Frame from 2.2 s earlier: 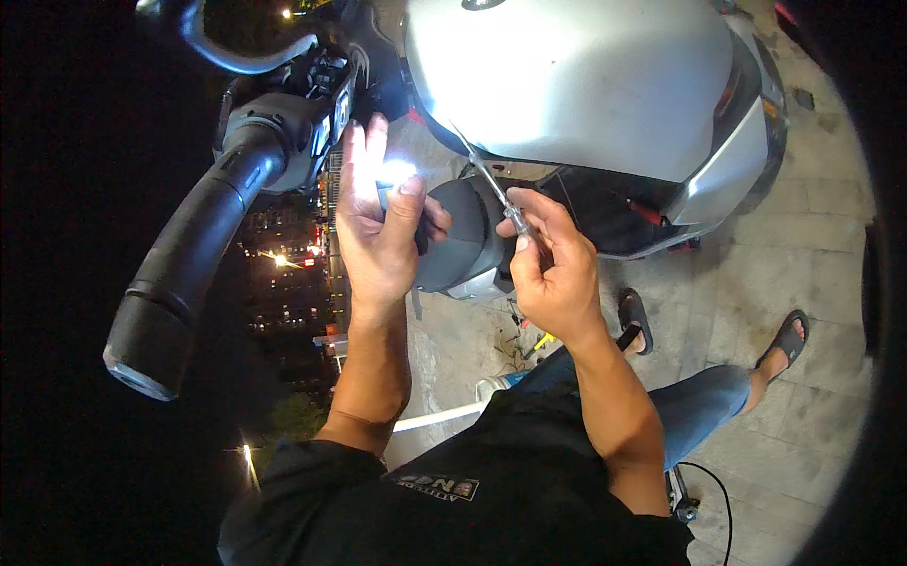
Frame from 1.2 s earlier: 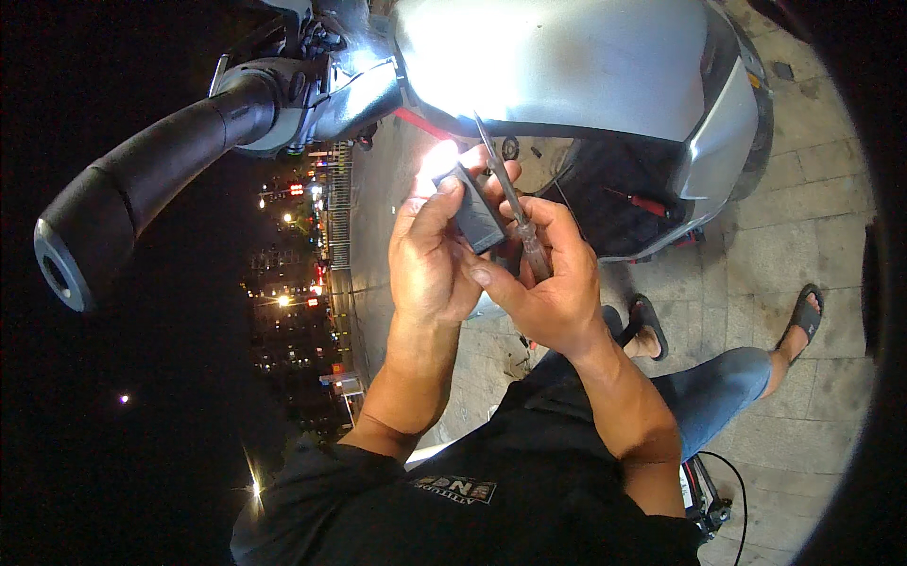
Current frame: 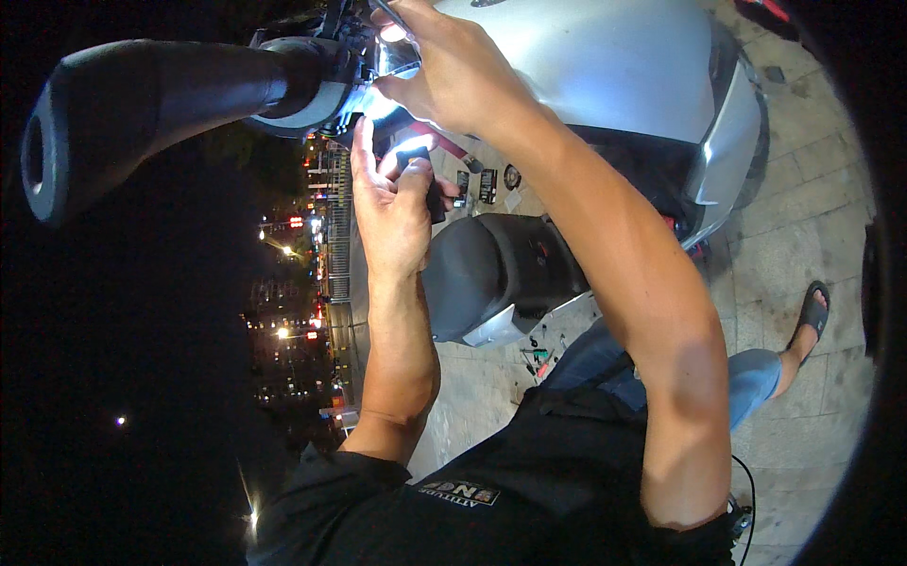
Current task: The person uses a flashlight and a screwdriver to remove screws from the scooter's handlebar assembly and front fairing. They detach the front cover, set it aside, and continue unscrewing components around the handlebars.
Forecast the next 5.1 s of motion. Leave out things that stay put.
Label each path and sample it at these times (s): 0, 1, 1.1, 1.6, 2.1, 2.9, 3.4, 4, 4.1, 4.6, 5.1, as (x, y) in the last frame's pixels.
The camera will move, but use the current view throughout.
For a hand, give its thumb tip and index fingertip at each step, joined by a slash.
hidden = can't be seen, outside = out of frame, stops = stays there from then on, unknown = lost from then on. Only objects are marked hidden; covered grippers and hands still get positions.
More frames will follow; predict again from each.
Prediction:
small black flashlight: (421, 177) (387, 122) (388, 122) (390, 154) (393, 148) (478, 179) (535, 152) (558, 175) (580, 142) (537, 34) (516, 31)
screwdriver with clear handle: (395, 18) (416, 44) (422, 44) (431, 124) (413, 117) (578, 177) (708, 109) (678, 161) (688, 126) (658, 8) (677, 5)
left hand: (420, 162)/(365, 122) (399, 118)/(356, 116) (400, 120)/(356, 118) (396, 143)/(358, 118) (405, 146)/(379, 98) (449, 144)/(458, 113) (477, 115)/(489, 85) (496, 139)/(481, 110) (516, 109)/(494, 85) (581, 243)/(565, 215) (618, 284)/(620, 264)
right hand: (394, 75)/(403, 30) (409, 72)/(407, 50) (410, 77)/(415, 51) (450, 140)/(447, 121) (424, 128)/(415, 111) (504, 249)/(523, 165) (718, 134)/(663, 101) (631, 266)/(618, 157) (611, 210)/(599, 122) (587, 87)/(571, 18) (572, 87)/(559, 3)

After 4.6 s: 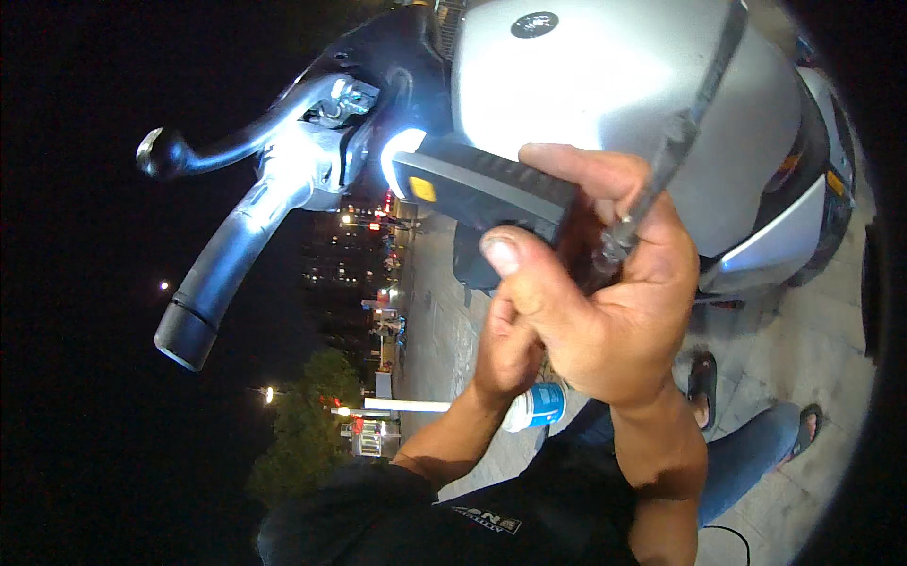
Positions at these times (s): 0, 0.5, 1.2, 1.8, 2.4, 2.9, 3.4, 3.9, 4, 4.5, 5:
small black flashlight: (479, 187) (458, 184) (506, 151) (438, 209) (330, 284) (356, 317) (308, 351) (418, 458) (449, 452) (372, 256) (342, 145)
screwdriver with clear handle: (672, 149) (677, 175) (677, 140) (672, 211) (613, 358) (495, 518) outside (383, 565) (352, 315) (177, 73) (151, 150)
left hand: (544, 301)/(553, 264) (584, 333)/(597, 316) (630, 353)/(644, 331) (625, 357)/(643, 330) (609, 375)/(634, 342) (547, 365)/(585, 315) (261, 340)/(385, 292) (375, 431)/(465, 422) (413, 429)/(489, 406) (368, 267)/(375, 208) (343, 161)/(340, 116)
right hand: (510, 247)/(531, 162) (486, 253)/(512, 153) (496, 214)/(542, 124) (446, 282)/(461, 162) (365, 341)/(321, 254) (384, 369)/(346, 320) (345, 416)/(260, 374) outside/(403, 354) (400, 495)/(332, 303) (143, 118)/(150, 89) (107, 231)/(116, 171)

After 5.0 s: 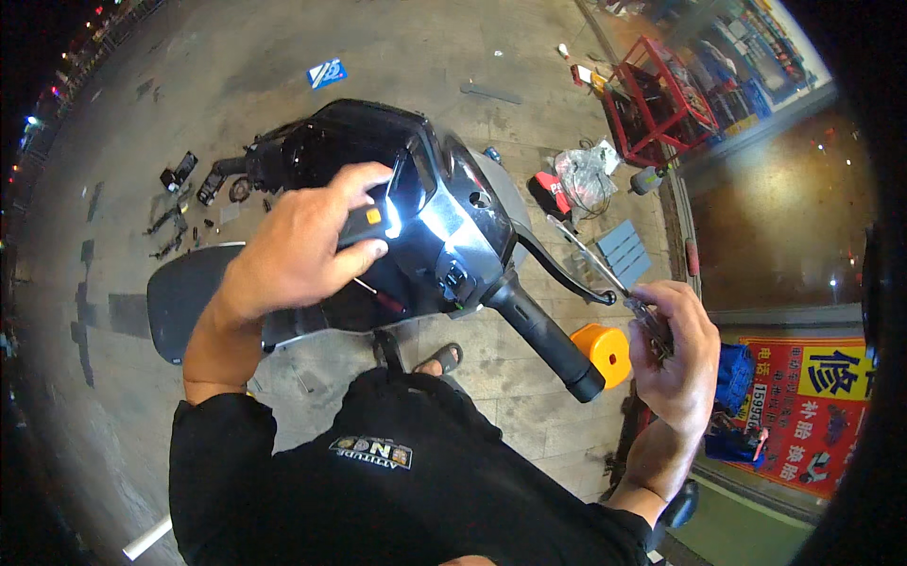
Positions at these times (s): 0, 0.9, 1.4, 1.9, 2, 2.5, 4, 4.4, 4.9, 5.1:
small black flashlight: (364, 222) (378, 148) (405, 143) (439, 155) (439, 155) (444, 174) (240, 199) (231, 240) (247, 260) (239, 240)
screwdriver with clear handle: (624, 290) (598, 412) (516, 342) (456, 330) (454, 327) (452, 319) (424, 381) (383, 345) (348, 306) (345, 268)
left hand: (375, 247)/(380, 188) (357, 176)/(399, 91) (412, 174)/(429, 94) (453, 183)/(463, 109) (457, 180)/(465, 110) (461, 202)/(473, 129) (237, 198)/(239, 185) (224, 242)/(221, 239) (246, 270)/(260, 243) (245, 252)/(246, 216)
right hand: (640, 327)/(644, 297) (610, 455)/(650, 442) (498, 374)/(547, 353) (431, 325)/(457, 312) (424, 322)/(445, 306) (419, 323)/(434, 302) (419, 394)/(434, 375) (382, 363)/(387, 352) (349, 336)/(357, 311) (346, 304)/(349, 272)

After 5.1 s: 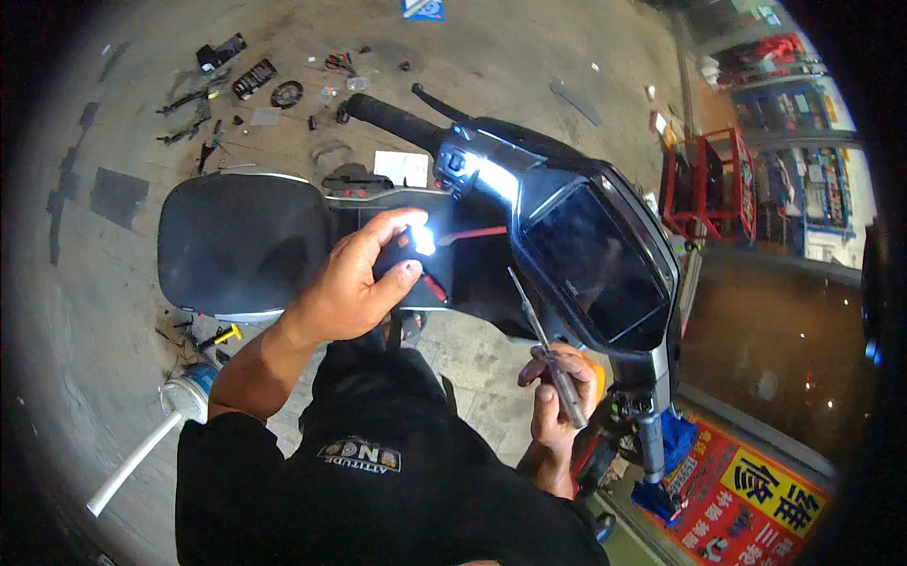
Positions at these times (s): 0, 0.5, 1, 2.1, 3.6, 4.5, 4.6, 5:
small black flashlight: (401, 250) (468, 116) (488, 130) (486, 129) (532, 363) (590, 397) (602, 381) (610, 340)
screwdriver with clear handle: (547, 351) (572, 278) (611, 212) (492, 234) (543, 457) (640, 458) (654, 442) (672, 379)
left hand: (408, 272)/(420, 220) (477, 147)/(481, 105) (502, 161)/(488, 142) (502, 153)/(490, 133) (538, 395)/(551, 367) (605, 379)/(599, 385) (612, 361)/(608, 367) (615, 320)/(611, 323)
right hand: (541, 389)/(553, 358) (557, 295)/(573, 278) (591, 227)/(611, 219) (463, 253)/(480, 222) (529, 460)/(539, 454) (626, 477)/(640, 445) (644, 466)/(652, 434) (662, 389)/(673, 370)

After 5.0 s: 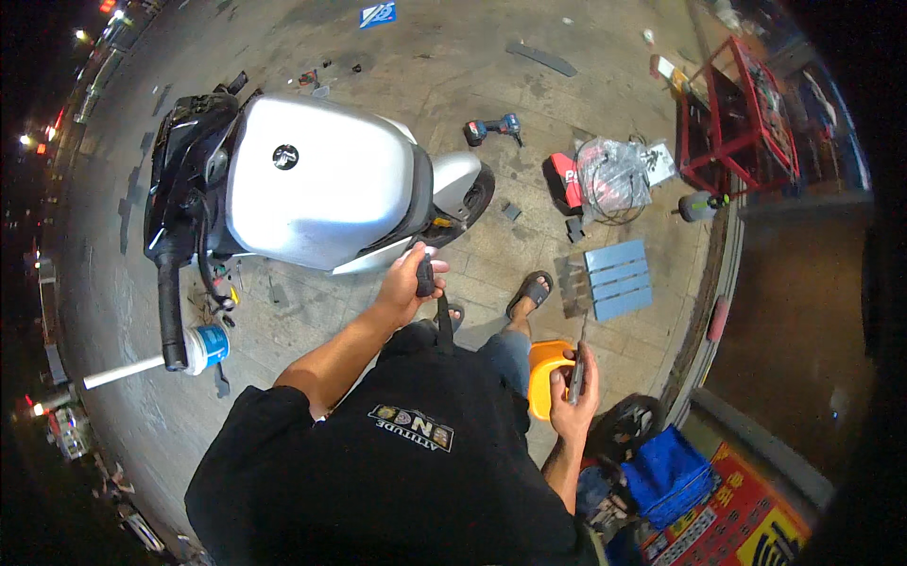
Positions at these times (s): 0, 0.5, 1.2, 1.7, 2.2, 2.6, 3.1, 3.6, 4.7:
small black flashlight: (425, 275) (502, 218) (446, 87) (348, 61) (251, 59) (191, 77) (187, 72) (162, 98) (188, 120)
screwdriver with clear handle: (580, 361) (686, 177) outside outside (198, 51) (152, 118) (164, 159) (160, 134) (161, 126)
left hand: (417, 242)/(434, 252) (487, 190)/(499, 197) (423, 78)/(432, 83) (330, 69)/(336, 68) (258, 49)/(243, 67) (194, 62)/(187, 100) (179, 68)/(180, 94) (168, 99)/(153, 114) (196, 111)/(183, 126)
right hand: (556, 375)/(583, 345) (679, 184)/(676, 166) outside outside (198, 43)/(195, 57) (141, 112)/(146, 124) (153, 167)/(161, 170) (159, 133)/(160, 140) (161, 128)/(159, 133)

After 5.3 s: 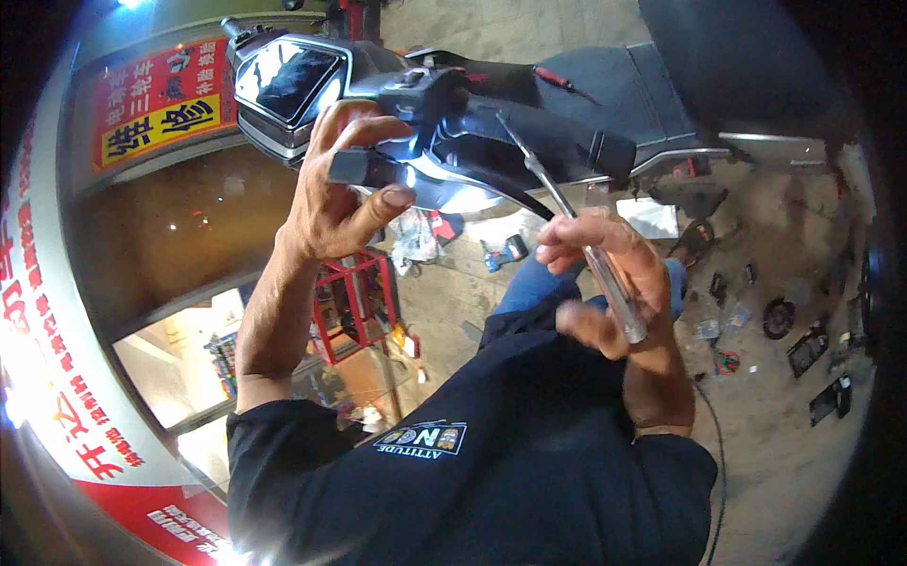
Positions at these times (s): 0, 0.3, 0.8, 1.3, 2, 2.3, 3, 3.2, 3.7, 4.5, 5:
small black flashlight: (371, 170) (360, 176) (357, 162) (365, 160) (372, 143) (370, 146) (366, 162) (363, 167) (350, 167) (313, 172) (310, 198)
screwdriver with clear handle: (570, 219) (551, 234) (499, 205) (500, 202) (493, 192) (488, 205) (484, 210) (482, 214) (473, 220) (532, 173) (527, 85)
left hand: (410, 199)/(401, 128) (372, 211)/(365, 98) (370, 190)/(383, 93) (383, 192)/(397, 96) (396, 167)/(409, 131) (399, 170)/(409, 106) (394, 189)/(406, 120) (392, 193)/(401, 122) (380, 195)/(395, 123) (330, 192)/(302, 98) (335, 212)/(306, 131)
right hand: (561, 332)/(561, 237) (557, 305)/(539, 246) (519, 225)/(494, 187) (518, 218)/(490, 186) (515, 208)/(493, 173) (505, 219)/(485, 194) (507, 231)/(480, 209) (499, 229)/(478, 197) (496, 248)/(475, 220) (561, 212)/(546, 162) (558, 140)/(539, 90)

